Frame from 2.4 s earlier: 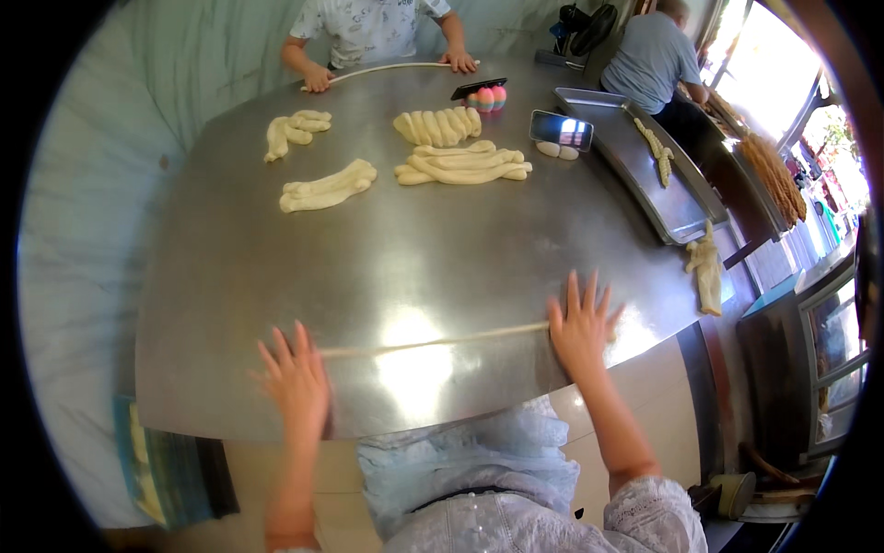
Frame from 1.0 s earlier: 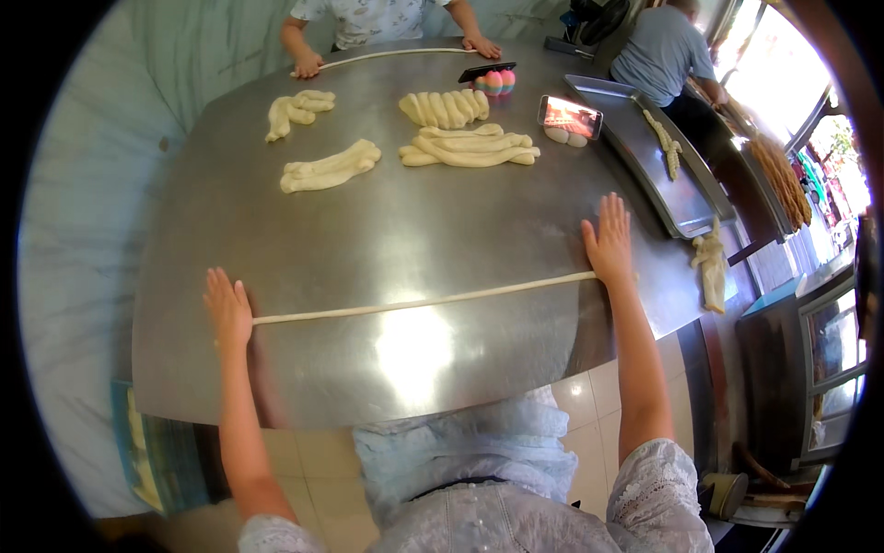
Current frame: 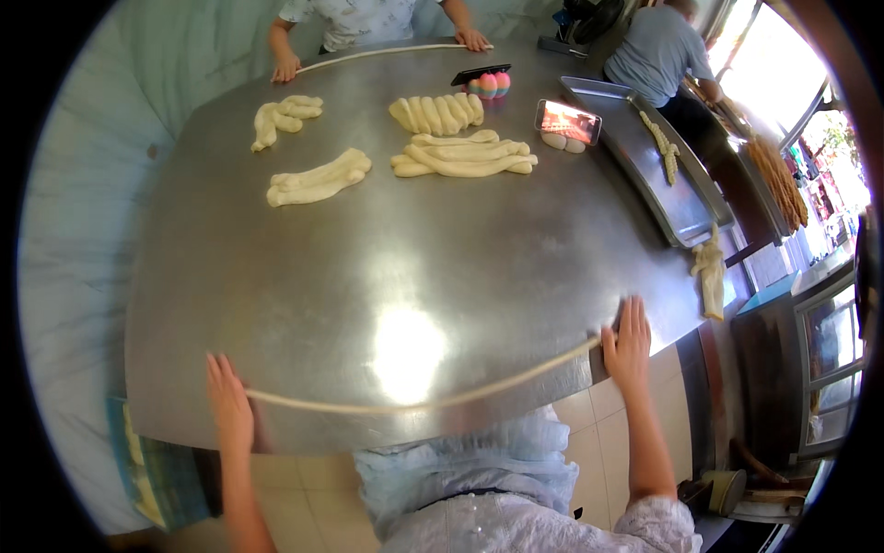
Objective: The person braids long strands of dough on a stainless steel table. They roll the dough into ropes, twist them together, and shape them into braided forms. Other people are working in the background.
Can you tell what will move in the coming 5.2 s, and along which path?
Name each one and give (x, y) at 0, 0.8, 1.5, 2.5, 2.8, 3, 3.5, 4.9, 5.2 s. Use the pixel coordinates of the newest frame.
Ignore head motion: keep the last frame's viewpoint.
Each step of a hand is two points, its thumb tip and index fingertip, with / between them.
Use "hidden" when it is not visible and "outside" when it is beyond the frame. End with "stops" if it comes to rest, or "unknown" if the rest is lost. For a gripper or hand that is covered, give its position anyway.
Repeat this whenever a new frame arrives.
long thin dough rope: (428, 405) (416, 306) (426, 392) (329, 370) (431, 309) (440, 304) (416, 369) (423, 347) (429, 345)
left hand: (233, 376)/(219, 357) (218, 298)/(201, 285) (233, 416)/(234, 415) (176, 350)/(180, 319) (321, 347)/(302, 342) (323, 354)/(314, 350) (266, 357)/(260, 347) (341, 398)/(331, 360) (330, 361)/(320, 331)
right hand: (606, 324)/(630, 294) (585, 234)/(606, 209) (627, 344)/(629, 335) (594, 322)/(590, 305) (539, 284)/(542, 254) (519, 290)/(524, 278) (542, 324)/(545, 317) (517, 352)/(512, 333) (524, 333)/(520, 316)

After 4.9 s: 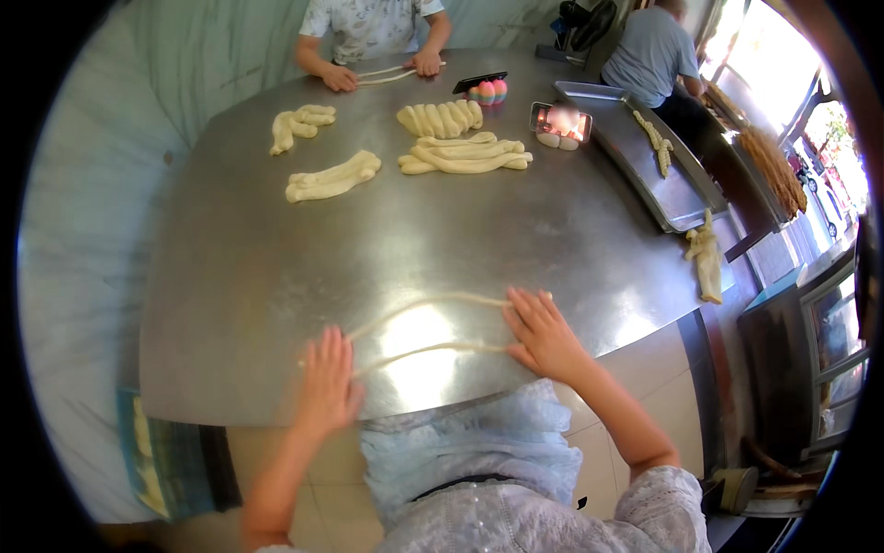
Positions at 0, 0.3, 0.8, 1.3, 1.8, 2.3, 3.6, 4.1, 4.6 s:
long thin dough rope: (428, 325) (434, 325) (431, 329) (430, 318) (431, 321) (427, 335) (423, 322) (429, 343) (421, 344)
left hand: (350, 375)/(343, 339) (342, 341)/(333, 312) (352, 334)/(342, 310) (356, 331)/(350, 301) (366, 341)/(366, 310) (381, 353)/(380, 320) (410, 328)/(405, 296) (419, 346)/(417, 310) (427, 357)/(426, 327)
right hand: (517, 330)/(512, 313) (523, 313)/(519, 299) (516, 307)/(514, 291) (515, 309)/(509, 293) (515, 310)/(512, 288) (517, 323)/(511, 306) (515, 305)/(512, 286) (517, 313)/(510, 294) (516, 322)/(511, 306)

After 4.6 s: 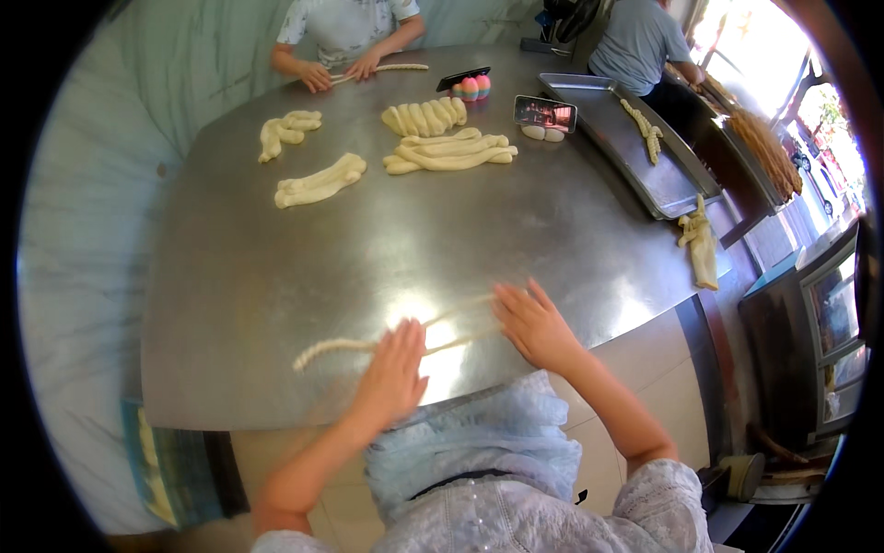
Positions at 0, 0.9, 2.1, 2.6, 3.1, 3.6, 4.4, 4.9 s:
long thin dough rope: (412, 343) (392, 332) (380, 327) (382, 315) (382, 305) (385, 300) (387, 318) (384, 316)
left hand: (418, 355)/(415, 325) (420, 339)/(421, 304) (431, 324)/(422, 296) (433, 300)/(424, 274) (444, 293)/(435, 264) (452, 293)/(446, 262) (473, 327)/(463, 297) (479, 336)/(471, 300)
right hand: (506, 317)/(500, 301) (504, 307)/(492, 292) (497, 307)/(489, 290) (494, 293)/(490, 282) (495, 287)/(490, 272) (496, 287)/(490, 269) (506, 317)/(500, 298) (503, 320)/(498, 302)

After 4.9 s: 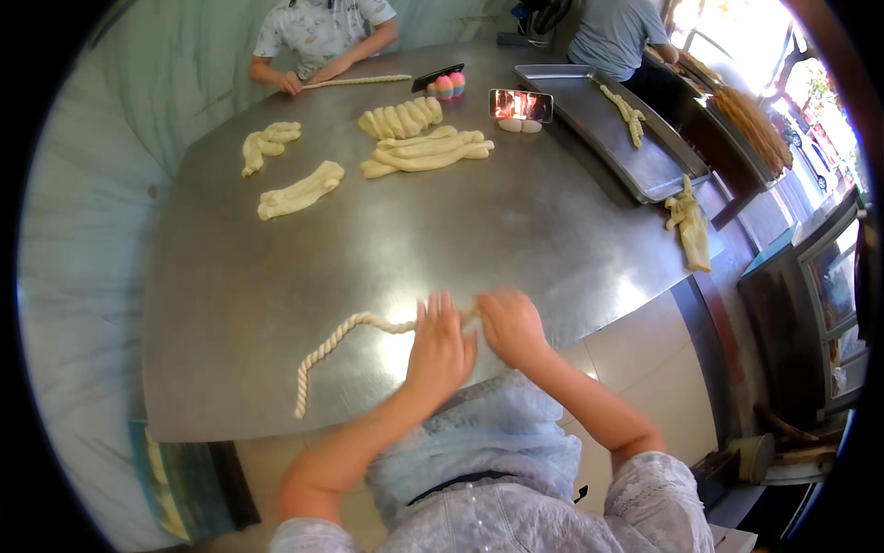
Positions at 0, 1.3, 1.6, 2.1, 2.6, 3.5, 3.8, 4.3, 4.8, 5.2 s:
long thin dough rope: (369, 319) (368, 314) (365, 306) (363, 307) (360, 308) (367, 310) (380, 317) (386, 339) (385, 225) (402, 227)
left hand: (465, 333)/(453, 297) (478, 373)/(462, 322) (474, 325)/(461, 276) (474, 315)/(461, 267) (477, 308)/(460, 267) (281, 397)/(269, 384) (283, 376)/(271, 360) (218, 377)/(215, 377) (310, 307)/(298, 286) (309, 316)/(290, 296)
right hand: (488, 316)/(482, 298) (487, 337)/(480, 320) (476, 308)/(469, 295) (476, 302)/(469, 289) (475, 302)/(470, 292) (497, 277)/(493, 268) (519, 280)/(518, 256) (582, 274)/(580, 266) (506, 319)/(508, 289) (538, 244)/(548, 220)

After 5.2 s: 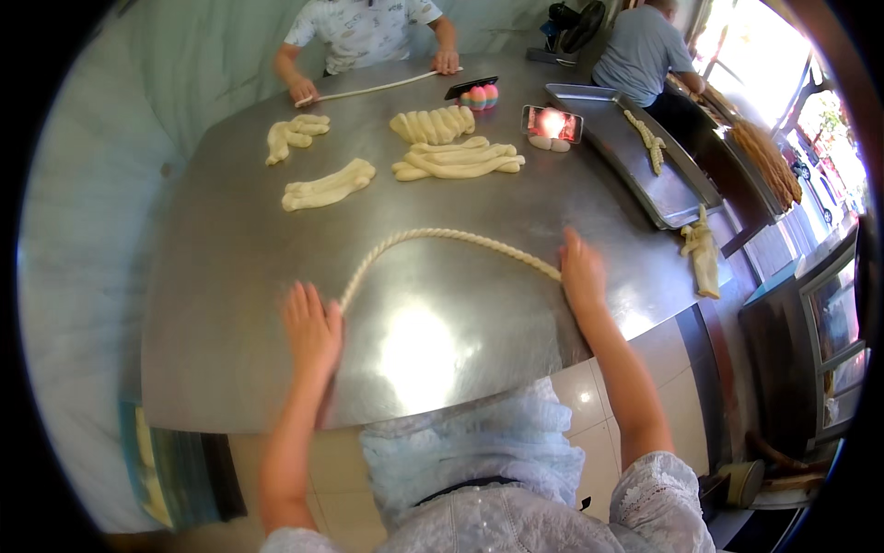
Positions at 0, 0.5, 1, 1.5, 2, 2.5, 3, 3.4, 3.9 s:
long thin dough rope: (431, 232) (413, 258) (417, 257) (401, 281) (402, 285) (389, 337) (419, 333) (405, 332) (398, 337)
left hand: (328, 313)/(309, 291) (284, 320)/(276, 303) (318, 365)/(303, 339) (274, 338)/(264, 330) (319, 400)/(300, 379) (316, 348)/(311, 334) (415, 342)/(407, 333) (282, 338)/(282, 328) (365, 354)/(357, 339)
right hand: (561, 261)/(572, 238) (544, 316)/(545, 295) (557, 283)/(559, 260) (545, 331)/(547, 309) (550, 282)/(550, 271) (512, 325)/(511, 311) (507, 329)/(507, 314) (551, 304)/(550, 298) (457, 331)/(444, 315)

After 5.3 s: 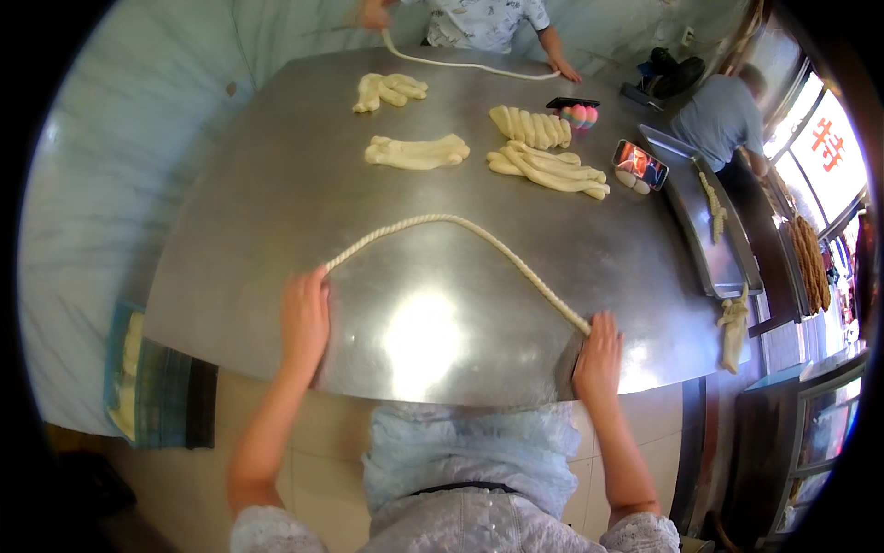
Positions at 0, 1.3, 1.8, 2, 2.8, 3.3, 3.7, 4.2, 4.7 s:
long thin dough rope: (459, 221) (432, 411) (523, 183) (526, 184) (514, 220) (502, 231) (540, 159) (584, 73) (535, 191)
left hand: (320, 285)/(317, 269) (195, 277)/(192, 276) (339, 263)/(336, 262) (342, 297)/(336, 273) (304, 233)/(292, 235) (361, 382)/(351, 374) (133, 219)/(142, 218) (260, 254)/(259, 254) (328, 267)/(324, 249)
right hand: (591, 334)/(603, 310) (740, 330)/(740, 337) (627, 301)/(657, 293) (627, 303)/(644, 292) (671, 298)/(689, 295) (631, 347)/(637, 342) (767, 272)/(765, 266) (730, 337)/(736, 334) (664, 309)/(685, 302)

